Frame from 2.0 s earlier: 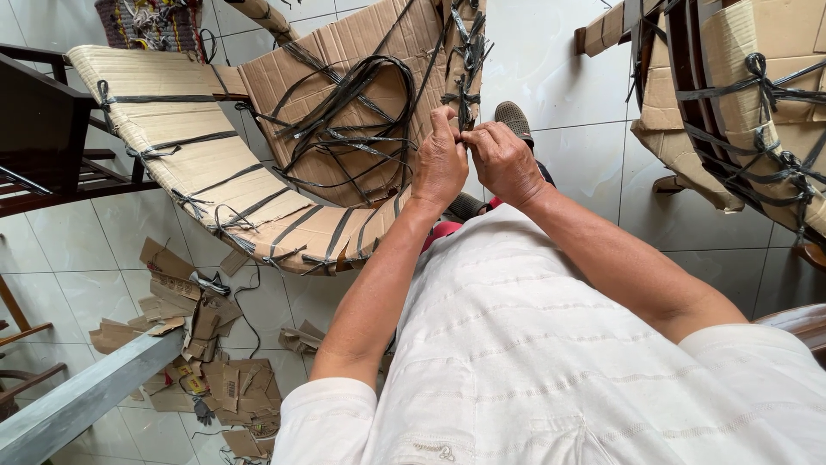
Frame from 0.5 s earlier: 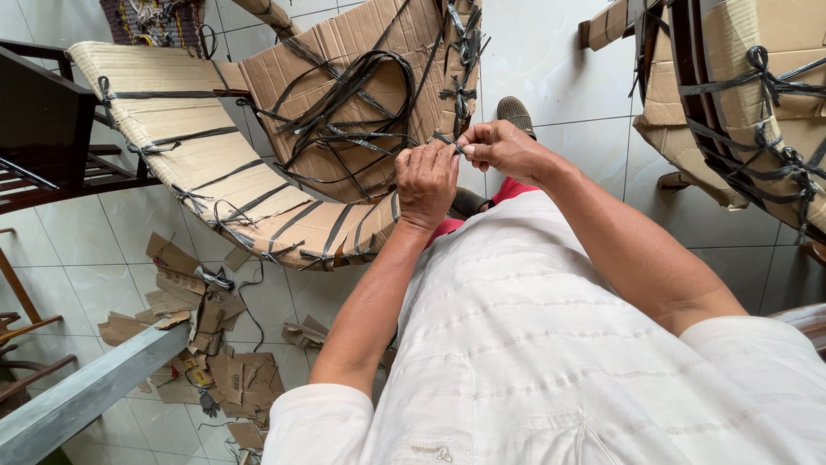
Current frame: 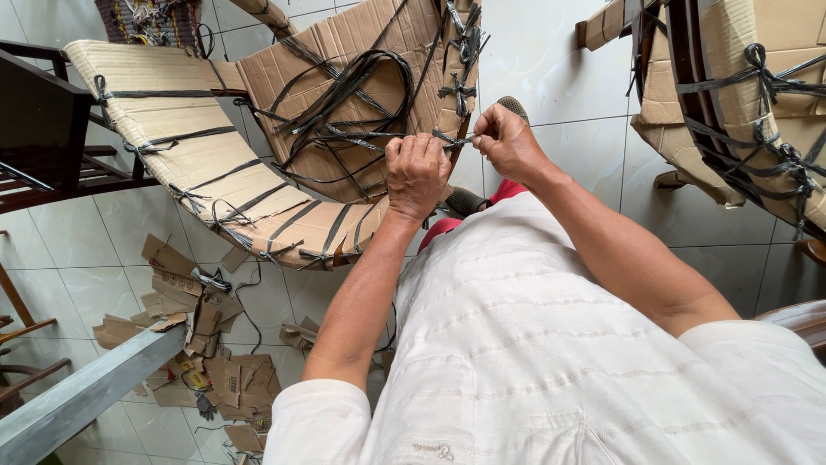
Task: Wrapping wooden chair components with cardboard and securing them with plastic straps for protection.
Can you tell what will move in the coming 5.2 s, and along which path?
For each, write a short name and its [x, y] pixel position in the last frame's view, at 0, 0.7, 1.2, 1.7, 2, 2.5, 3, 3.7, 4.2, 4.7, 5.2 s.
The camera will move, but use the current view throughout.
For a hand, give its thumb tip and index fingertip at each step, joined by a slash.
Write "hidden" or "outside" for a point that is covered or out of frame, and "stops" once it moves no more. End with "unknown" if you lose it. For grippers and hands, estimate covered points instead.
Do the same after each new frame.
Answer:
short black plastic strap: [458, 141] [433, 196] stops
long black plastic strap: [352, 137] [352, 137] [352, 137] [352, 137] [367, 143] [295, 141] [256, 188] [217, 203] [266, 219] [225, 218] [219, 181]
left hand: [438, 148]/[438, 150] [334, 216]/[338, 225] [331, 216]/[337, 221] [320, 217]/[329, 228] [313, 217]/[326, 229] [321, 220]/[330, 229] [320, 219]/[325, 226] [264, 192]/[284, 181] [249, 249]/[262, 236] [183, 252]/[198, 239] [251, 218]/[278, 169]
right hand: [473, 140]/[474, 132] [574, 157]/[573, 149] [372, 81]/[365, 85] [407, 129]/[405, 133] [408, 140]/[402, 141] [336, 122]/[336, 123] [314, 154]/[305, 142] [305, 177]/[287, 128] [339, 190]/[345, 196] [282, 171]/[315, 190] [257, 133]/[251, 147]

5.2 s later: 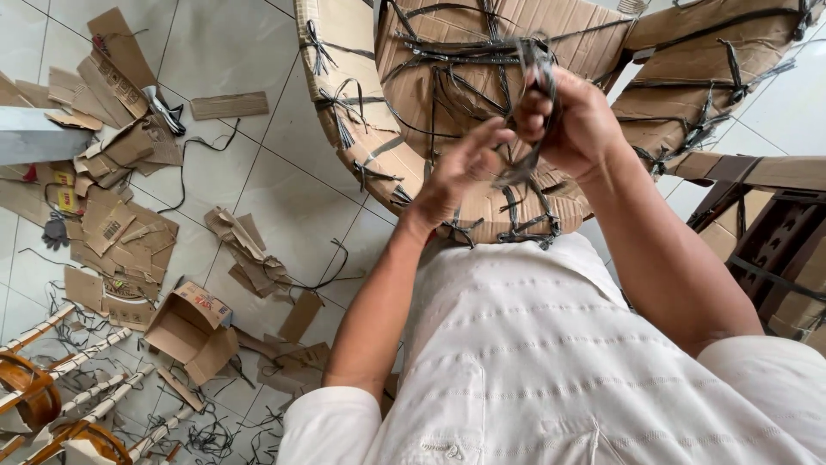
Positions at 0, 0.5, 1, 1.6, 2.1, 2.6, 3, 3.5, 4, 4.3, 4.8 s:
long black plastic strap: [536, 116] [452, 89] [459, 156] [515, 154] [580, 111] [514, 156] [530, 123] [491, 138] [461, 141] [309, 99] [469, 69]
left hand: [488, 159]/[502, 117] [424, 101]/[441, 116] [367, 101]/[383, 105] [471, 126]/[455, 93] [468, 152]/[465, 169] [492, 146]/[490, 171] [423, 157]/[421, 182] [344, 153]/[362, 170] [314, 142]/[285, 116] [227, 52]/[229, 41] [444, 96]/[449, 105]
right hand: [538, 78]/[528, 87] [530, 101]/[509, 98] [503, 175]/[502, 197] [533, 166]/[534, 185] [671, 65]/[659, 81] [515, 167]/[519, 177] [613, 64]/[598, 90] [577, 101]/[570, 124] [566, 117]/[573, 95] [664, 124]/[658, 112] [589, 276]/[594, 266]

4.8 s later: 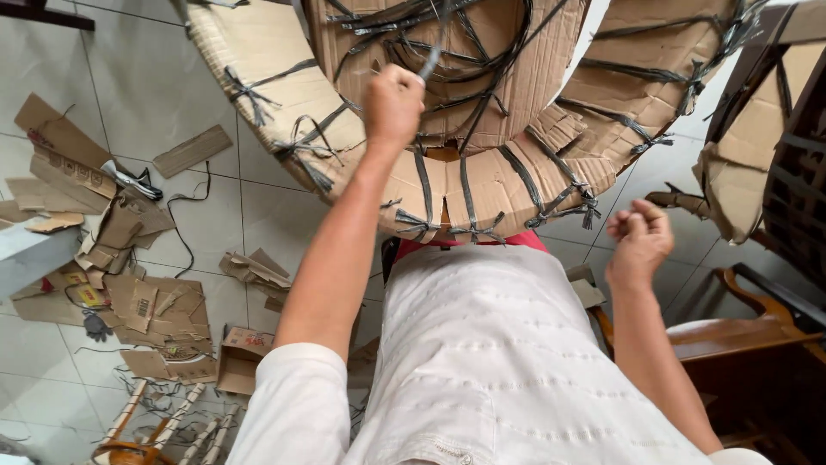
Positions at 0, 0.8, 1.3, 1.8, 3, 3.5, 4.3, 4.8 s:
long black plastic strap: [432, 58] [481, 151] [468, 163] [455, 175] [474, 167] [520, 257] [531, 247] [505, 233]
left hand: [411, 82]/[420, 92] [456, 151]/[449, 152] [460, 154]/[454, 152] [452, 157]/[443, 152] [421, 159]/[389, 165] [546, 272]/[527, 271] [515, 249]/[526, 247] [499, 236]/[495, 243]
right hand: [632, 217]/[635, 204] [519, 256]/[515, 250] [501, 235]/[499, 227] [452, 192]/[478, 167] [515, 276]/[506, 282] [516, 265]/[515, 269] [528, 243]/[513, 246] [511, 261]/[510, 250]

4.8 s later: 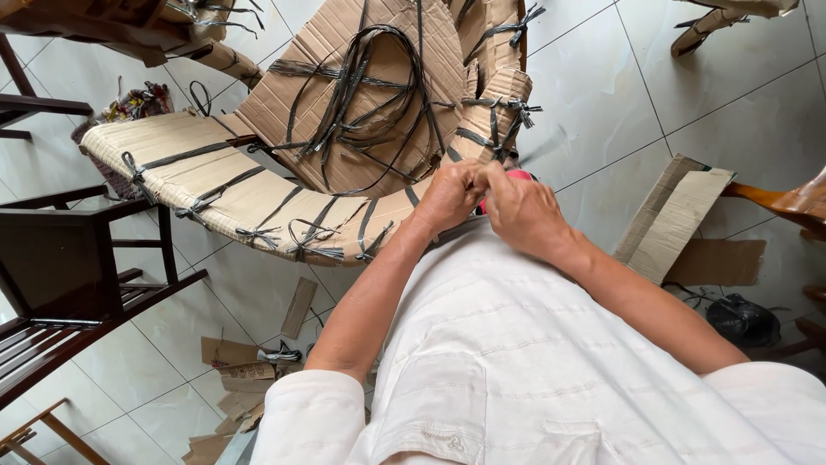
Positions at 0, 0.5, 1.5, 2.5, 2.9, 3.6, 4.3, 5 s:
long black plastic strap: [480, 178] [474, 161] [466, 169] [486, 168] [492, 158] [463, 146] [466, 152] [466, 154]
left hand: [488, 185]/[489, 192] [481, 162]/[480, 180] [462, 150]/[463, 149] [464, 154]/[463, 165] [491, 171]/[489, 161] [476, 156]/[476, 154] [464, 166]/[453, 137] [467, 167]/[454, 134]
right hand: [493, 193]/[485, 185] [483, 177]/[480, 149] [477, 173]/[472, 173] [528, 184]/[524, 189] [499, 156]/[498, 165] [479, 154]/[471, 152] [473, 157]/[479, 158] [473, 159]/[471, 156]

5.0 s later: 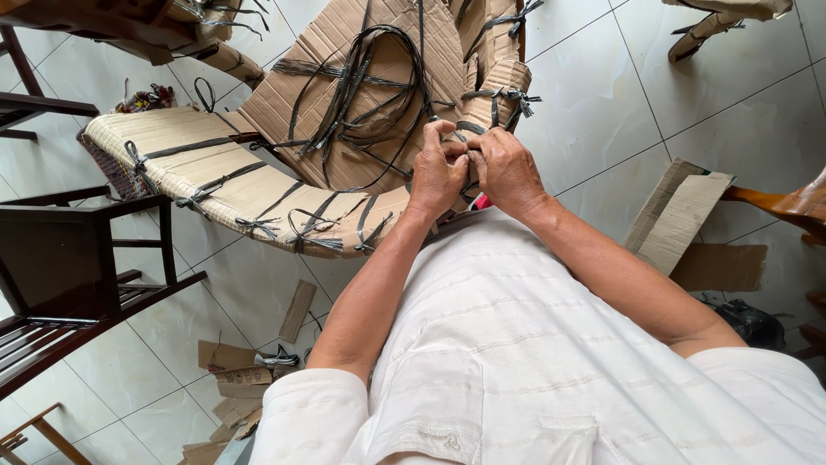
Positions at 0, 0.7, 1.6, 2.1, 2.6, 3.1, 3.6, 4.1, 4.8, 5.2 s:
black plastic strap: hidden hidden hidden hidden [357, 117] [357, 117] [357, 117] [361, 143] [250, 53] [233, 81]
left hand: [465, 159]/[453, 127] [463, 153]/[461, 148] [461, 162]/[456, 167] [391, 189]/[377, 175] [314, 230]/[277, 253] [312, 232]/[276, 254] [311, 234]/[273, 254] [306, 232]/[267, 254] [316, 234]/[275, 255] [314, 231]/[276, 251]
right hand: [471, 152]/[469, 148] [474, 149]/[473, 155] [484, 143]/[493, 146] [518, 141]/[526, 146] [572, 46]/[566, 46] outside [416, 119]/[418, 123] [415, 153]/[408, 155] [328, 74]/[337, 88] [342, 91]/[345, 104]

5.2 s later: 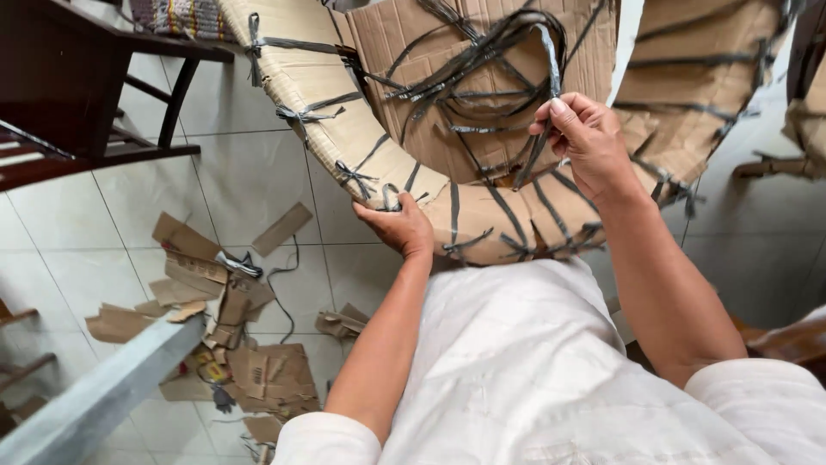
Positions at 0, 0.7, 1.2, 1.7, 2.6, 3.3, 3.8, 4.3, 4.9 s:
black plastic strap: [555, 90] [545, 287] [590, 265] [507, 222] [503, 147] [482, 189] [472, 228] [452, 201] [470, 179]
left hand: [402, 200]/[354, 201] [483, 236]/[480, 241] [473, 199]/[473, 207] [497, 206]/[513, 197] [456, 135]/[451, 145] [460, 184]/[455, 183] [447, 188]/[440, 182] [445, 181]/[441, 177] [472, 145]/[455, 141]
right hand: [552, 102]/[540, 113] [543, 227]/[542, 238] [615, 253]/[600, 268] [517, 196]/[498, 217] [591, 301]/[573, 302] [474, 294]/[465, 291] [482, 253]/[482, 252] [440, 198]/[429, 202] [457, 265]/[452, 267]

